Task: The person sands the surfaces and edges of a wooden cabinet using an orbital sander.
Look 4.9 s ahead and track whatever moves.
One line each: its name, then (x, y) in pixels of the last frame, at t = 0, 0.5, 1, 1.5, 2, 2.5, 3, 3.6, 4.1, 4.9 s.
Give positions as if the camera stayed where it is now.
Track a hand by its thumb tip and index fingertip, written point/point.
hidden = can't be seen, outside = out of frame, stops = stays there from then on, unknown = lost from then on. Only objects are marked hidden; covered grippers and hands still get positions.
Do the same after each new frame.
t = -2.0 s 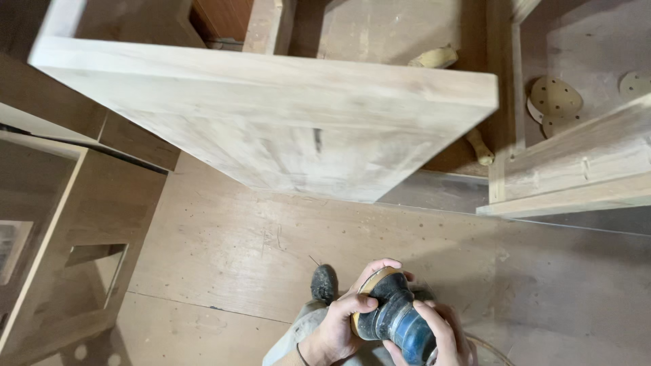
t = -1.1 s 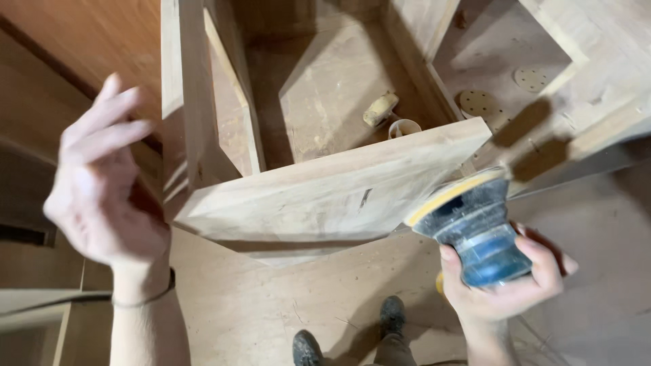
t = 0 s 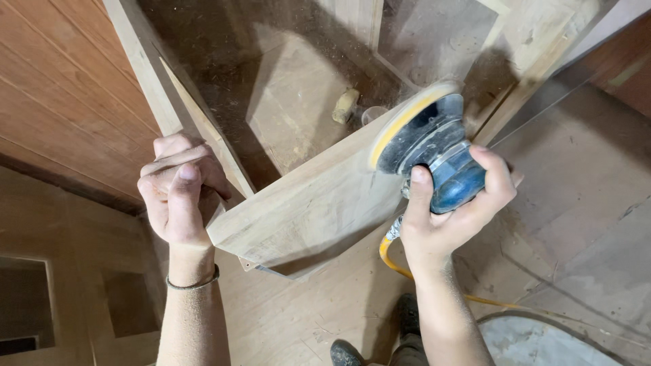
blue and black orbital sander: (432, 150) (406, 169) (309, 235) (297, 238) (283, 246) (287, 240) (295, 244) (287, 248) (302, 245) (375, 184)
left hand: (192, 161)/(227, 205) (189, 164)/(227, 210) (177, 164)/(204, 213) (176, 121)/(200, 173) (170, 125)/(193, 178) (170, 127)/(190, 177) (169, 128)/(196, 174) (169, 129)/(200, 170) (167, 127)/(200, 172) (173, 125)/(211, 167)
right hand: (431, 165)/(481, 151) (403, 187)/(456, 171) (298, 256)/(348, 239) (282, 261)/(319, 255) (272, 273)/(327, 256) (277, 265)/(332, 249) (285, 267)/(334, 252) (269, 280)/(308, 266) (288, 267)/(321, 255) (372, 201)/(417, 189)

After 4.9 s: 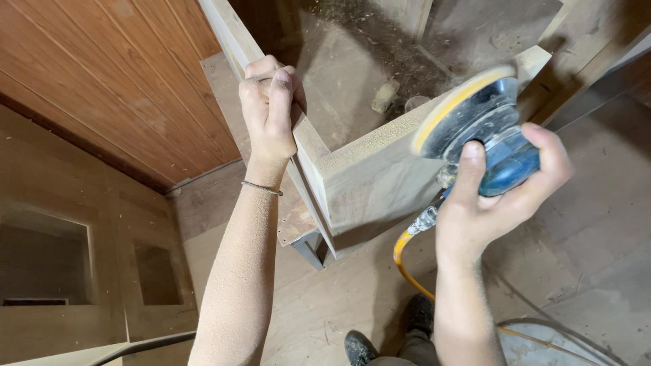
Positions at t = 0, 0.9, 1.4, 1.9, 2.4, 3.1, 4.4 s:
blue and black orbital sander: (480, 130) (387, 200) (533, 102) (532, 101) (468, 141) (462, 166) (508, 130)
left hand: (284, 70)/(301, 119) (283, 64)/(298, 114) (283, 66)/(304, 122) (284, 66)/(305, 122) (285, 68)/(303, 123) (283, 69)/(302, 123) (270, 71)/(294, 119)
right hand: (477, 145)/(524, 135) (369, 216)/(404, 210) (524, 117)/(570, 103) (530, 116)/(571, 104) (456, 160)/(502, 143) (455, 175)/(487, 168) (495, 144)/(530, 132)

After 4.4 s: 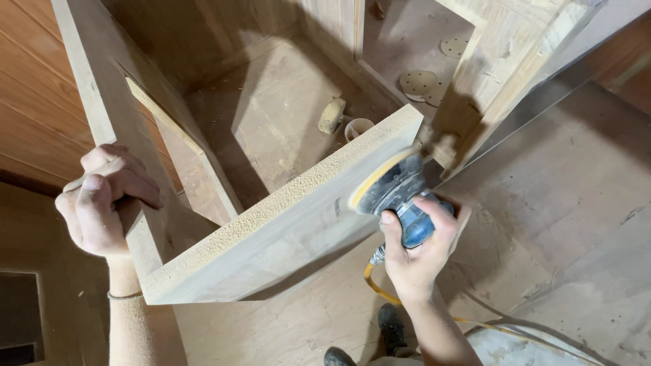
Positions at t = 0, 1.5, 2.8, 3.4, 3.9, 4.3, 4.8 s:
blue and black orbital sander: (400, 196) (370, 192) (422, 152) (416, 177) (415, 163) (405, 177) (409, 172)
right hand: (389, 212)/(420, 199) (356, 217)/(400, 197) (415, 172)/(457, 152) (406, 191)/(436, 177) (403, 186)/(438, 170) (394, 196)/(425, 183) (398, 189)/(432, 174)

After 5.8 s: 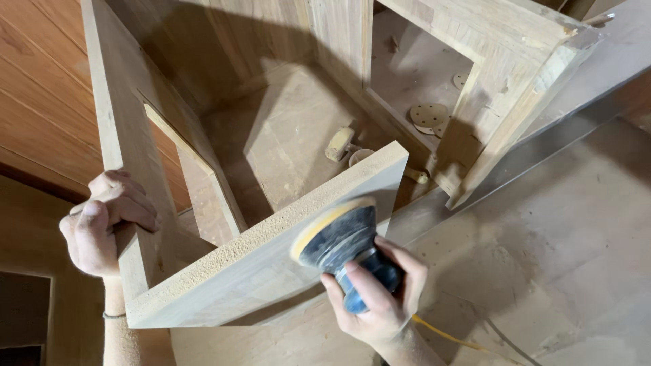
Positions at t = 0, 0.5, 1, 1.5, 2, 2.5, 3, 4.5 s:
blue and black orbital sander: (348, 250) (417, 201) (345, 244) (223, 328) (206, 343) (245, 328) (261, 319) (301, 294)
left hand: (92, 202)/(155, 231) (91, 207)/(155, 232) (89, 201)/(158, 232) (87, 203)/(150, 245) (106, 203)/(133, 242) (103, 206)/(143, 251) (100, 206)/(166, 236) (91, 198)/(159, 230)
right hand: (333, 266)/(359, 260) (403, 219)/(440, 203) (328, 264)/(355, 255) (213, 343)/(230, 345) (191, 362)/(235, 350) (243, 335)/(271, 335) (255, 329)/(288, 323) (284, 313)/(307, 307)

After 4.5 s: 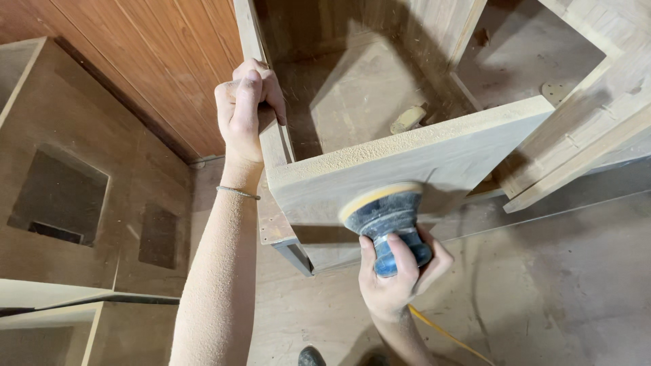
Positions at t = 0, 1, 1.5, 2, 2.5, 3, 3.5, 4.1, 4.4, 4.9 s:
blue and black orbital sander: (389, 226) (470, 204) (504, 168) (415, 269) (463, 353) outside outside outside outside outside
left hand: (251, 71)/(281, 127) (251, 73)/(281, 124) (249, 74)/(277, 124) (250, 68)/(277, 125) (222, 230)/(233, 211) (388, 335)/(408, 320) outside outside outside outside
right hand: (366, 239)/(393, 237) (458, 208)/(493, 209) (481, 178)/(534, 175) (407, 277)/(442, 259) (452, 359)/(484, 342) outside/(431, 358) outside/(523, 365) outside outside outside

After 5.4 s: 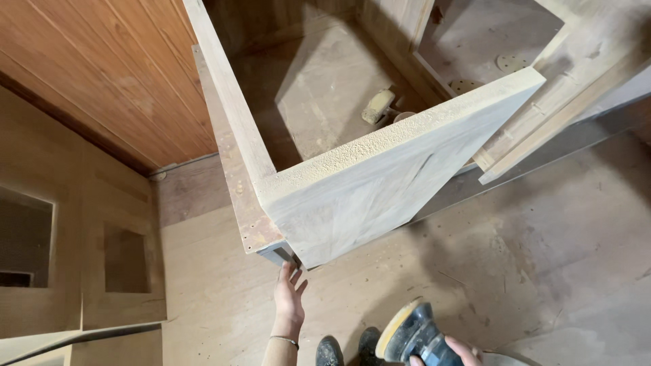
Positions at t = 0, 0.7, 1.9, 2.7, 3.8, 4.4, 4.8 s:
blue and black orbital sander: (417, 340) (371, 231) (383, 208) (387, 212) (436, 180) (466, 167) (425, 201)
left hand: (286, 265)/(293, 263) (227, 131)/(275, 173) (231, 136)/(268, 192) (227, 140)/(272, 191) (227, 136)/(276, 182) (229, 146)/(275, 183) (230, 135)/(273, 182)
right hand: (417, 343)/(453, 326) (357, 241)/(392, 234) (366, 227)/(404, 215) (373, 228)/(406, 220) (419, 206)/(461, 193) (441, 191)/(483, 177) (416, 216)/(448, 209)

